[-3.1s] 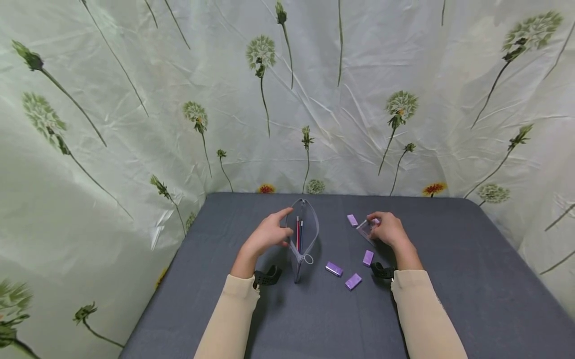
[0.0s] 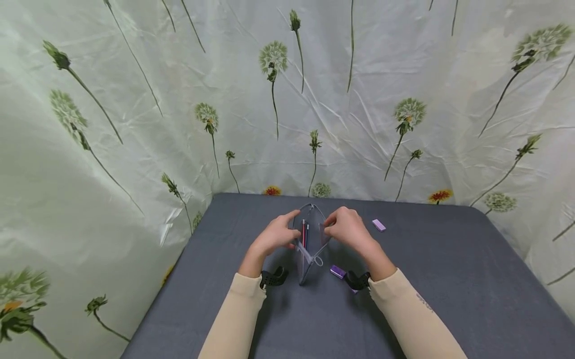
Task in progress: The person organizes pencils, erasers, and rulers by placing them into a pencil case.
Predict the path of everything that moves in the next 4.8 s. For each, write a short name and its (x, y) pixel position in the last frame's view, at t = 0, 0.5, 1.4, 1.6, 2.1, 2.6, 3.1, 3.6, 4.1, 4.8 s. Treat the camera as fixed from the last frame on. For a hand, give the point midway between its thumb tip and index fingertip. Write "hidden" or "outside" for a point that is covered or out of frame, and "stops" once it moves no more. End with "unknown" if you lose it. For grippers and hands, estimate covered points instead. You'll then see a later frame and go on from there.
right hand: (324, 229) (316, 227) (353, 211) (364, 212) (378, 213) (380, 222) (379, 226) (380, 231) (380, 233) (376, 231)

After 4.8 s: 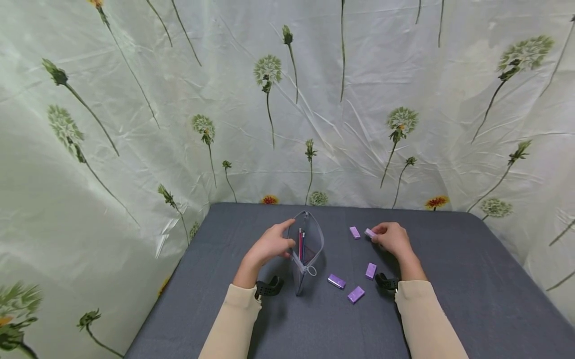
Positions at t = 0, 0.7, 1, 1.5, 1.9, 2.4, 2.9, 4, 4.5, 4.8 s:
light purple eraser: (370, 233) (356, 229) (349, 229) (335, 231) (324, 232) (308, 239) (305, 246) hidden hidden hidden
right hand: (373, 237) (358, 233) (350, 233) (335, 237) (323, 238) (308, 245) (304, 252) (312, 242) (338, 239) (348, 244)

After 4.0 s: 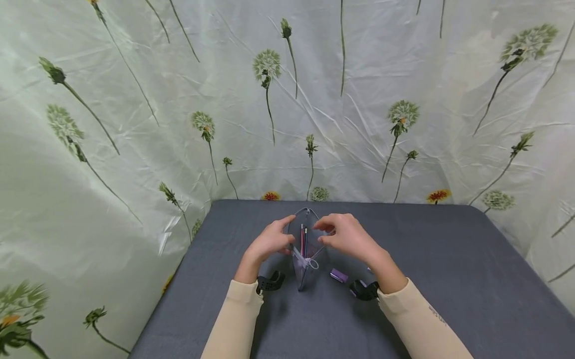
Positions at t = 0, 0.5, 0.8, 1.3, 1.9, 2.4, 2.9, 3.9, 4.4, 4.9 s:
purple eraser: (373, 265) (373, 265) (373, 265) (373, 265) (373, 265) (372, 264) (371, 265) (367, 259) (357, 250) (346, 245)
right hand: (313, 237) (340, 235) (350, 239) (362, 255) (369, 267) (370, 269) (370, 268) (366, 262) (356, 254) (343, 250)

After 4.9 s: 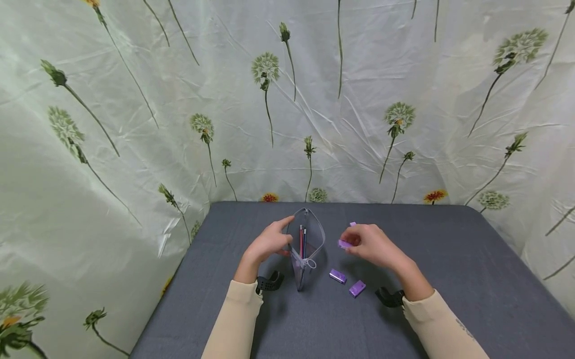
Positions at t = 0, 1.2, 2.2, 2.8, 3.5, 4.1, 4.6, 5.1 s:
purple eraser: (345, 244) (317, 236) (302, 239) (301, 244) hidden hidden hidden hidden
right hand: (342, 249) (313, 240) (300, 243) (299, 245) (315, 237) (334, 251) (335, 271) (335, 278)

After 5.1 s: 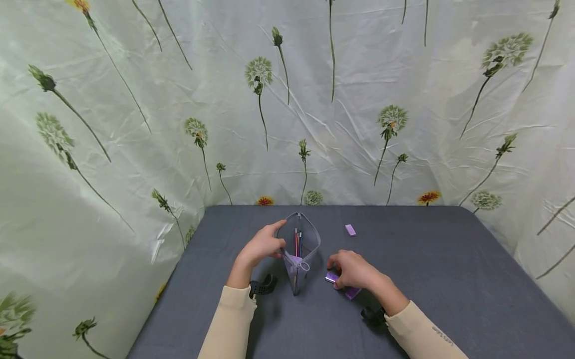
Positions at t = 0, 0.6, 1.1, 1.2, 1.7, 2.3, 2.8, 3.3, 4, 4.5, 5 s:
dark purple eraser: (332, 278) (332, 277) (332, 278) (332, 278) (333, 275) (332, 269) (334, 263) (333, 260) (329, 244) (318, 238) (307, 234)
right hand: (331, 281) (331, 282) (334, 281) (334, 281) (333, 279) (332, 274) (331, 269) (331, 266) (327, 250) (316, 242) (306, 239)

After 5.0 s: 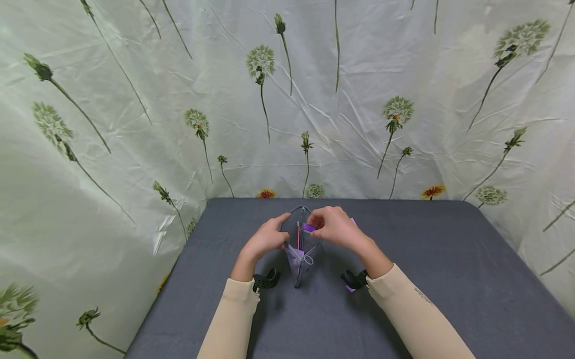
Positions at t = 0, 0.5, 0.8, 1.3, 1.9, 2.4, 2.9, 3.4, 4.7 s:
dark purple eraser: (309, 228) (305, 228) (304, 228) (302, 228) (298, 236) (300, 249) stops
right hand: (308, 234) (305, 233) (303, 234) (300, 233) (298, 234) (303, 227) (323, 239) (337, 258) (349, 290)

